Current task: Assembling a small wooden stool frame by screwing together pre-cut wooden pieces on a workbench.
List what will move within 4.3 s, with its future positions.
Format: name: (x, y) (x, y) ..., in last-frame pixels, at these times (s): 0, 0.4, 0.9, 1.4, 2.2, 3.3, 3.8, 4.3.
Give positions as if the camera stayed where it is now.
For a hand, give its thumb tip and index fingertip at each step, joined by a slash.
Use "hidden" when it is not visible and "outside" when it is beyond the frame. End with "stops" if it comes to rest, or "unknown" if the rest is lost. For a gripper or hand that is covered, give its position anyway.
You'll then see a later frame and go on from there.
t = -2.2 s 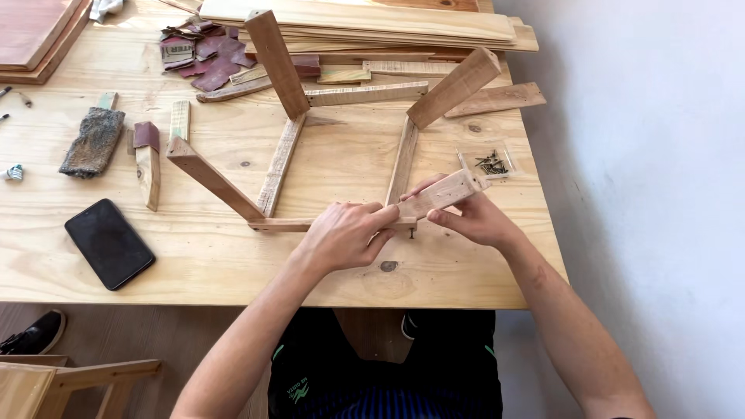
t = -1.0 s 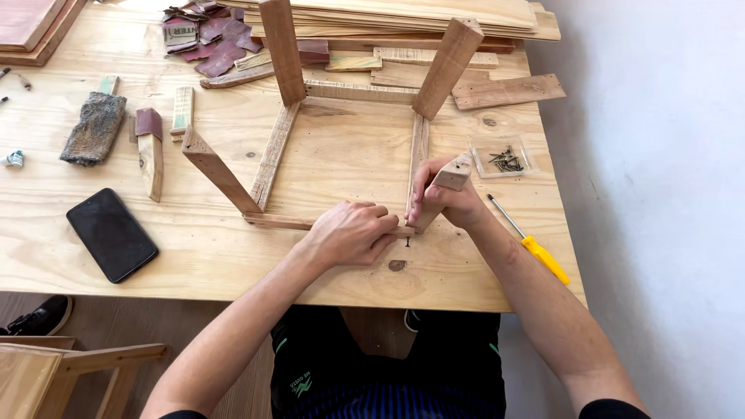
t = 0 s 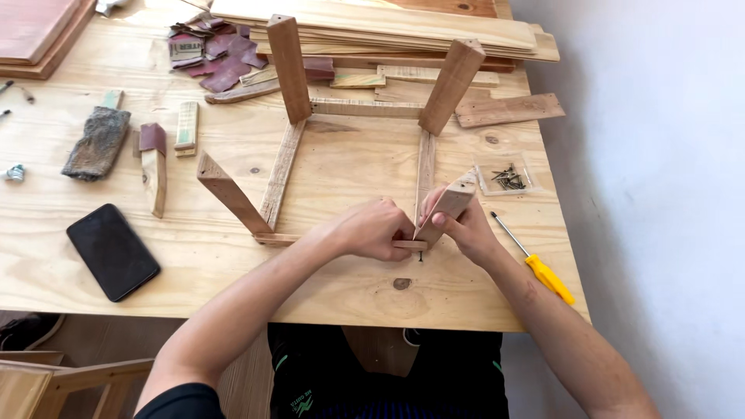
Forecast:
wooden stool leg: (447, 211) (448, 211) (443, 209) (458, 212) (491, 248) (460, 173) (470, 182) (467, 185)
three-legged wooden stool frame: (353, 172) (355, 172) (354, 173) (353, 168) (363, 172) (359, 158) (368, 169) (370, 170)
left hand: (407, 256)/(400, 249) (410, 252)/(396, 251) (407, 256)/(421, 217) (415, 250)/(442, 209) (407, 235)/(409, 246) (432, 223)/(448, 195) (444, 235)/(456, 208) (443, 236)/(450, 212)
right hand: (425, 221)/(421, 217) (433, 224)/(424, 223) (449, 224)/(429, 215) (452, 253)/(461, 221) (464, 234)/(451, 230) (500, 271)/(503, 251) (542, 278)/(556, 257) (526, 285)/(540, 274)

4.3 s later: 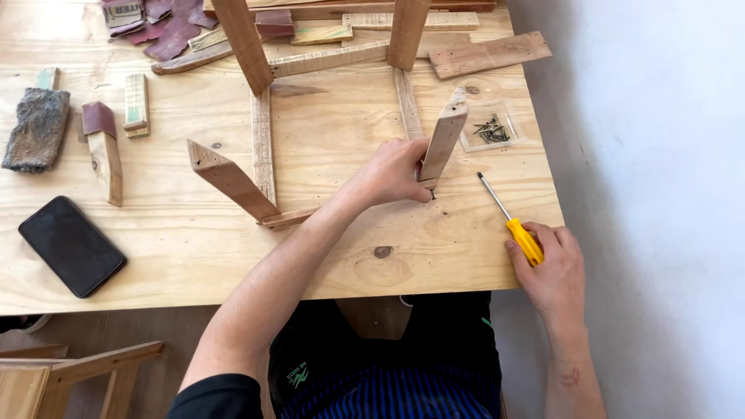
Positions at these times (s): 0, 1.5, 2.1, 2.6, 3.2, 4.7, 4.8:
wooden stool leg: (443, 140) (435, 156) (438, 157) (437, 161) (440, 145) stops
yellow-handled screwdriver: (513, 225) (537, 217) (537, 217) (537, 217) (515, 223) (453, 267) (452, 268)
left hand: (421, 197)/(428, 171) (413, 212)/(395, 204) (414, 217)/(395, 207) (412, 219)/(407, 180) (414, 202)/(423, 165) (415, 200)/(414, 168) (415, 200)/(416, 169)
right hand: (511, 240)/(525, 227) (420, 164)/(424, 144) (421, 166)/(427, 149) (425, 172)/(428, 155) (505, 242)/(520, 218) (459, 282)/(453, 273) (459, 283)/(455, 272)

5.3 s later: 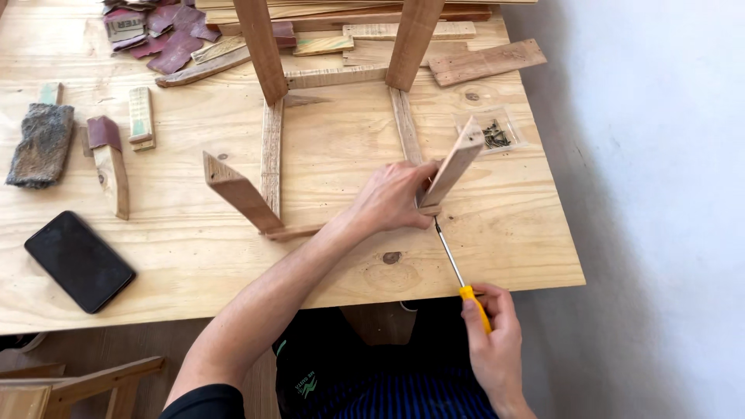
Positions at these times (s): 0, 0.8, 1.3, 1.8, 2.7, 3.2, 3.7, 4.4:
wooden stool leg: (454, 163) (450, 108) (481, 192) (482, 203) (484, 200) (483, 203) (490, 206) (495, 223)
three-legged wooden stool frame: (340, 149) (349, 129) (374, 168) (375, 173) (371, 174) (374, 170) (383, 167) (384, 158)
yellow-handled screwdriver: (464, 289) (495, 244) (490, 322) (496, 329) (481, 331) (485, 323) (484, 314) (475, 329)
small dark screw: (435, 220) (463, 186) (478, 254) (477, 263) (470, 262) (473, 252) (470, 243) hidden
left hand: (428, 220)/(429, 186) (451, 188)/(439, 150) (465, 254)/(453, 214) (466, 260)/(456, 222) (452, 255)/(451, 221) (459, 250)/(454, 219) (464, 244)/(465, 213) (447, 230)/(461, 205)
right hand: (466, 303)/(470, 290) (486, 255)/(501, 247) (477, 328)/(491, 323) (481, 330)/(483, 330) (489, 338)/(475, 331) (477, 339)/(479, 338) (480, 332)/(470, 326) (466, 346)/(468, 344)

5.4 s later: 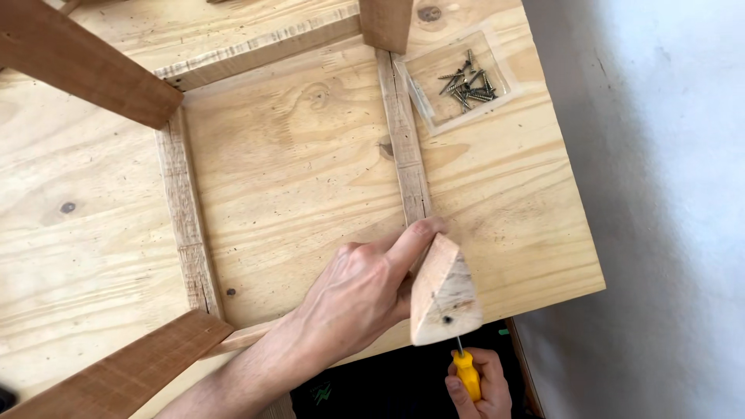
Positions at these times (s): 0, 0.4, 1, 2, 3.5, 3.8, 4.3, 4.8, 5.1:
wooden stool leg: (442, 291) (432, 302) (407, 292) (438, 257) (425, 250) (435, 246) (458, 232) stops
three-legged wooden stool frame: (297, 180) (306, 178) (315, 180) (284, 206) (283, 196) (282, 197) (268, 208) (262, 209) (260, 211)
yellow-handled screwdriver: (463, 358) (465, 365) (466, 372) (542, 274) (542, 274) (542, 274) (540, 294) (504, 406) (496, 388)
left hand: (439, 286)/(442, 232) (430, 276)/(442, 228) (407, 287)/(440, 222) (444, 295)/(432, 246) (440, 288)/(426, 235) (422, 298)/(429, 233) (427, 297)/(429, 246) (427, 294)/(422, 248) (433, 296)/(426, 246)
right hand: (451, 374)/(458, 357) (480, 372)/(450, 374) (473, 375)/(448, 387) (441, 296)/(452, 319) (441, 287)/(444, 305) (440, 284)/(444, 302) (512, 303)/(545, 277) (520, 416)/(491, 394) (509, 402)/(481, 376)

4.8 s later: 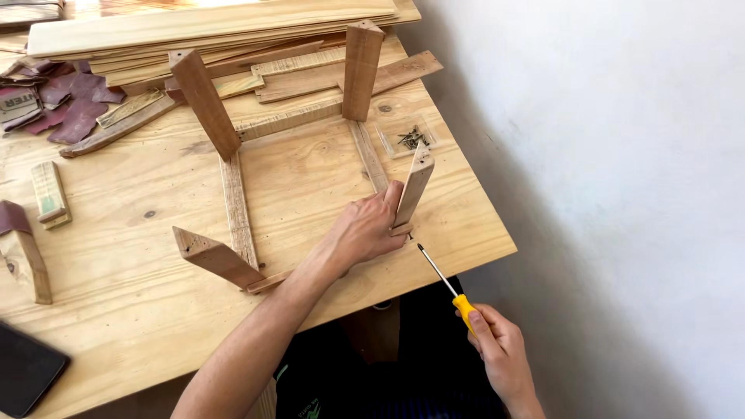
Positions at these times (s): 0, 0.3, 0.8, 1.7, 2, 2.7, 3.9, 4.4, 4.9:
right hand: (472, 311)/(455, 314) (465, 307)/(447, 307) (464, 306)/(443, 313) (440, 320)/(460, 317) (447, 314)/(447, 322) (445, 311)/(449, 311) (460, 300)/(448, 307) (464, 303)/(456, 307) (452, 309)/(453, 302)

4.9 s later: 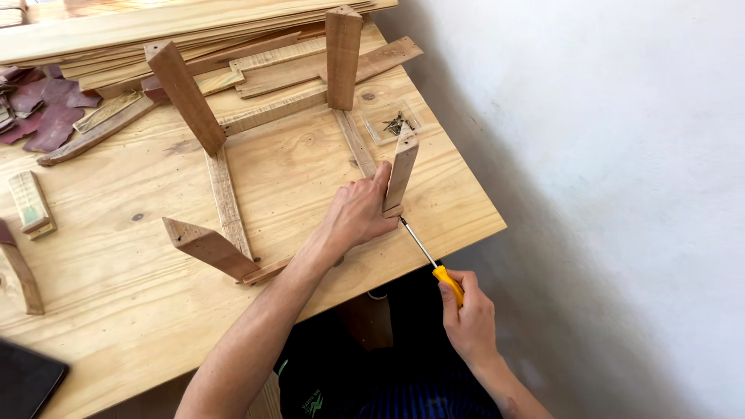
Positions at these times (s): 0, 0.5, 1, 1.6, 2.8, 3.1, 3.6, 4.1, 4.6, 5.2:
yellow-handled screwdriver: (439, 270) (439, 269) (435, 273) (432, 272) (434, 274) (430, 277) stops
left hand: (391, 219)/(385, 182) (393, 219)/(387, 182) (392, 216)/(387, 179) (391, 219)/(387, 171) (390, 219)/(388, 175) (389, 219)/(387, 184) (413, 198)/(409, 185) (418, 190)/(402, 183) (421, 191)/(407, 182) (417, 179)/(400, 178)
right hand: (444, 285)/(444, 279) (457, 272)/(441, 280) (447, 277)/(423, 286) (429, 287)/(427, 286) (436, 276)/(432, 296) (434, 273)/(433, 301) (424, 289)/(427, 298) (427, 279)/(421, 298) (431, 277)/(429, 300) (432, 273)/(429, 300)

